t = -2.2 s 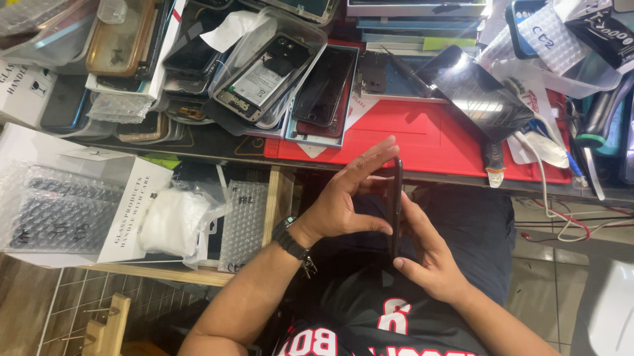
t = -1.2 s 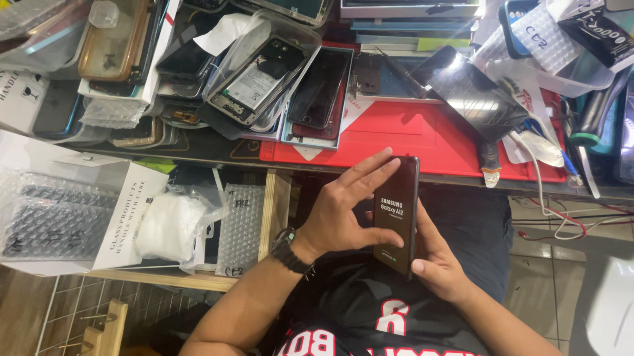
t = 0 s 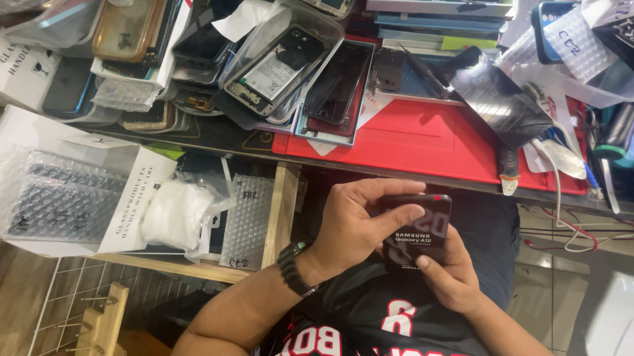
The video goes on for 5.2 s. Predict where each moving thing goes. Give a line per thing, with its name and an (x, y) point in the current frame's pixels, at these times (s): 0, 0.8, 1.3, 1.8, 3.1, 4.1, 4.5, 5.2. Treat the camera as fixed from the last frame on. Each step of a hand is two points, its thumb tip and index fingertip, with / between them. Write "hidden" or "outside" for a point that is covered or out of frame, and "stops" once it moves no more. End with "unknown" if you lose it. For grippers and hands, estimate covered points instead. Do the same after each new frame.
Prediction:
black Samsung Galaxy A12 phone: (414, 235) (398, 237) (393, 229) (390, 234) (416, 241) (430, 217) (439, 216) (465, 212)
left hand: (420, 213)/(422, 185) (408, 216)/(414, 191) (368, 217)/(372, 200) (365, 219)/(369, 209) (426, 274)/(455, 230) (450, 242)/(437, 193) (411, 185)/(468, 191) (428, 187)/(475, 149)
right hand: (422, 261)/(422, 220) (412, 258)/(404, 228) (427, 246)/(428, 225) (431, 242)/(422, 225) (470, 234)/(450, 226) (447, 260)/(460, 248) (461, 239)/(455, 252) (451, 282)/(488, 162)

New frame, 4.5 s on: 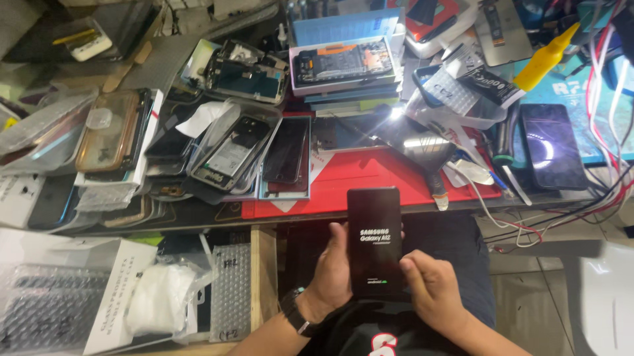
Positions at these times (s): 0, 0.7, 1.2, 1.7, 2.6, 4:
black Samsung Galaxy A12 phone: (375, 243) (375, 234) (377, 245) (387, 251) (380, 216) (374, 204)
left hand: (337, 222)/(386, 217) (338, 222)/(374, 185) (348, 255)/(359, 191) (355, 280)/(374, 199) (338, 234)/(350, 165) (363, 206)/(363, 167)
right hand: (404, 259)/(403, 272) (377, 294)/(383, 192) (383, 291)/(387, 206) (400, 304)/(401, 209) (429, 254)/(414, 173) (378, 214)/(379, 172)

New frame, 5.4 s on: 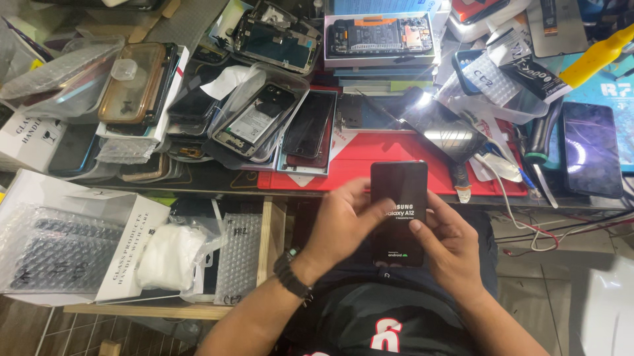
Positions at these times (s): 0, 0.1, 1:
left hand: (384, 198)/(390, 184) (390, 208)/(397, 193) (393, 227)/(392, 201)
right hand: (417, 223)/(419, 188) (430, 216)/(426, 188) (409, 237)/(412, 214)

